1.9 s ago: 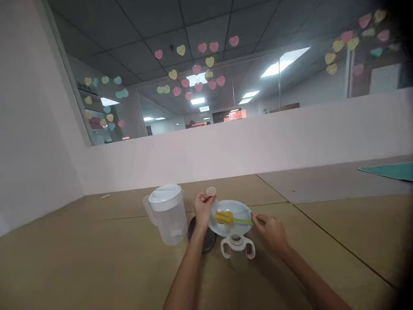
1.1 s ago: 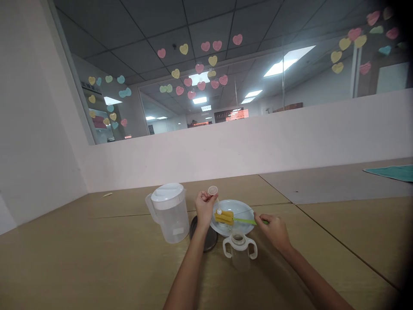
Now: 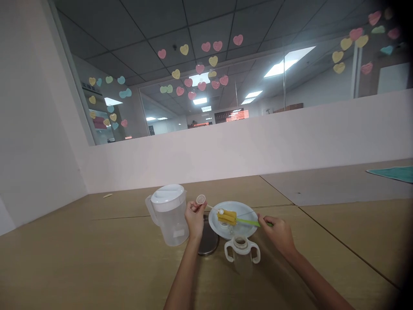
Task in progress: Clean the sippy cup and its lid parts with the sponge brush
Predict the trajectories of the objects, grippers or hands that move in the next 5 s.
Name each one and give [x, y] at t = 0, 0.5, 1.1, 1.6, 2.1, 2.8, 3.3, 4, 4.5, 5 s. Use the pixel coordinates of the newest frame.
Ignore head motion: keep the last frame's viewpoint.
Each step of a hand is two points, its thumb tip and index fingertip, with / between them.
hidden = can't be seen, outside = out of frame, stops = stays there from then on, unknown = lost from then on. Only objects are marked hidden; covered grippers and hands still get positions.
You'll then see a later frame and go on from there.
yellow sponge brush with green handle: [240, 220] [242, 212] [240, 202] [244, 205] [245, 205] [247, 207] stops
weighted straw with round clear disc: [208, 205] [202, 206] [209, 208] [204, 223] hidden hidden hidden hidden hidden hidden
left hand: [205, 202]/[197, 207] [198, 203]/[193, 204] [211, 208]/[208, 208] [201, 221]/[205, 219] [203, 224]/[206, 224] [223, 225]/[228, 226] [227, 227]/[226, 234] [226, 225]/[225, 229] [226, 226]/[227, 230] [232, 229]/[235, 231]
right hand: [258, 214]/[265, 230] [263, 211]/[268, 226] [256, 218]/[253, 215] [258, 216]/[256, 216] [260, 217]/[257, 217] [261, 217]/[259, 218] stops

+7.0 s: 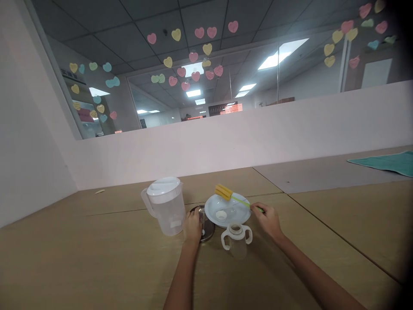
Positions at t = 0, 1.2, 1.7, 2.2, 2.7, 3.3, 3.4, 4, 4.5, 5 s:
yellow sponge brush with green handle: [236, 199] [236, 207] [237, 207] [236, 206] [233, 214] [235, 204] [236, 204] [238, 202] [236, 206] [233, 211]
white screw collar ring: [221, 215] [221, 215] [219, 216] [219, 214] [208, 205] [210, 203] [211, 201] [200, 206] [195, 211] [199, 214]
left hand: [197, 217]/[199, 209] [220, 216]/[224, 218] [223, 216]/[222, 223] [219, 212]/[220, 218] [208, 205]/[211, 207] [209, 206]/[212, 205] [209, 207]/[212, 204] [197, 207]/[200, 204] [197, 213]/[197, 204] [203, 215]/[201, 207]
right hand: [252, 205]/[250, 209] [251, 205]/[251, 209] [253, 205]/[254, 212] [256, 204]/[258, 215] [252, 209]/[252, 216] [255, 202]/[253, 208] [256, 202]/[254, 208] [258, 200]/[261, 213] [256, 201]/[261, 214] [253, 204]/[257, 217]

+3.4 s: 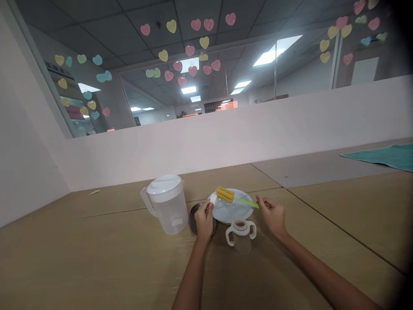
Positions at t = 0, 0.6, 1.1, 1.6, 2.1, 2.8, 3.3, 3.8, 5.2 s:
yellow sponge brush with green handle: [238, 200] [240, 198] [238, 202] [235, 207] [235, 207] [236, 205] [237, 206] [245, 195] [241, 200]
white screw collar ring: [213, 198] [202, 204] [197, 208] [201, 211] [200, 211] [200, 211] [200, 213] stops
clear plastic dome cap: [230, 212] [230, 212] [230, 212] [230, 212] [230, 212] [230, 212] [230, 212] [230, 212] [217, 206]
left hand: [211, 204]/[214, 201] [199, 204]/[202, 202] [199, 210]/[198, 201] [204, 212]/[202, 205] [202, 211]/[199, 206] [198, 212]/[198, 205] [199, 214]/[198, 204] [221, 210]/[226, 207] [222, 206]/[220, 202]
right hand: [258, 198]/[255, 203] [260, 196]/[263, 208] [258, 197]/[263, 209] [255, 199]/[260, 212] [256, 199]/[259, 211] [257, 198]/[260, 210] [258, 198]/[261, 210] [269, 195]/[269, 207] [262, 197]/[265, 209]

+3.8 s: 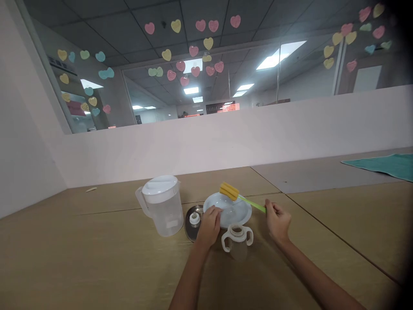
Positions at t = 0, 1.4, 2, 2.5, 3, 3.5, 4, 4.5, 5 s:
yellow sponge brush with green handle: [243, 199] [238, 205] stops
clear plastic dome cap: [223, 216] [214, 210] [214, 205] [214, 208] [218, 211] [216, 215] [194, 214] [195, 217] [196, 219]
left hand: [217, 214]/[223, 210] [219, 210]/[217, 206] [217, 208]/[213, 202] [219, 208]/[217, 209] [223, 211]/[221, 214] [222, 213]/[222, 213] [198, 212]/[191, 208] [196, 219]/[195, 212] [196, 225]/[195, 215]
right hand: [268, 200]/[268, 212] [260, 202]/[263, 215] stops

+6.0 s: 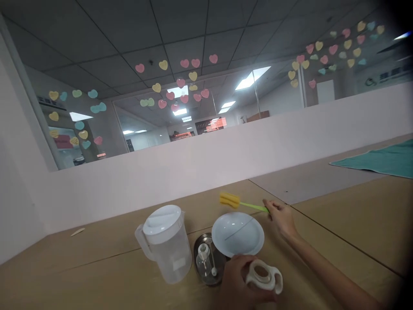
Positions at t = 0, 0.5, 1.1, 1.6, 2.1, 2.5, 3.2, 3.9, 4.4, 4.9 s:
yellow sponge brush with green handle: [245, 204] [244, 205] [245, 221] [245, 219] [257, 198] [262, 196] [267, 229] [269, 240] stops
clear sippy cup with white handles: [261, 284] [213, 217] [220, 219] [231, 221] [216, 225] [236, 225] [263, 271] stops
left hand: [277, 302]/[256, 258] [227, 216]/[217, 201] [230, 223]/[229, 204] [240, 225]/[235, 205] [225, 229]/[234, 217] [242, 218]/[224, 197] [279, 286]/[271, 241] [211, 246]/[216, 249] [211, 245]/[213, 245] [212, 244]/[210, 241]
right hand: [263, 199]/[269, 211] [265, 186]/[280, 199] [258, 193]/[272, 208] [248, 190]/[264, 205] [282, 175]/[287, 189] [272, 188]/[272, 187] [274, 238]/[277, 238] [256, 220]/[253, 216] [264, 224]/[257, 218] [255, 221]/[245, 213]

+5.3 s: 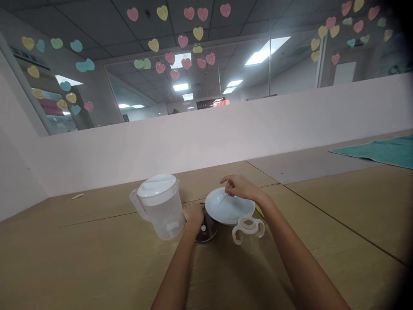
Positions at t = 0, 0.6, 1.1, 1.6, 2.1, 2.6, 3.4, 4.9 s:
weighted straw with round clear disc: [203, 223] [201, 216] [204, 198] [221, 191] [223, 194] [221, 193] [225, 191] [229, 190]
thin wire straw brush: [224, 195] [225, 191] [231, 183] [246, 161] [240, 165] [238, 166] [230, 169] [228, 175]
left hand: [201, 211]/[199, 209] [201, 206]/[200, 206] [202, 191]/[204, 189] [224, 187]/[227, 186] [224, 190]/[228, 187] [224, 190]/[227, 188] [226, 190]/[229, 189] [232, 187]/[235, 188]
right hand: [228, 190]/[220, 186] [229, 191]/[222, 189] [234, 179]/[227, 174] [241, 157]/[233, 159] [236, 160]/[231, 163] [233, 162]/[228, 165] [228, 165]/[221, 172] [229, 164]/[223, 165]

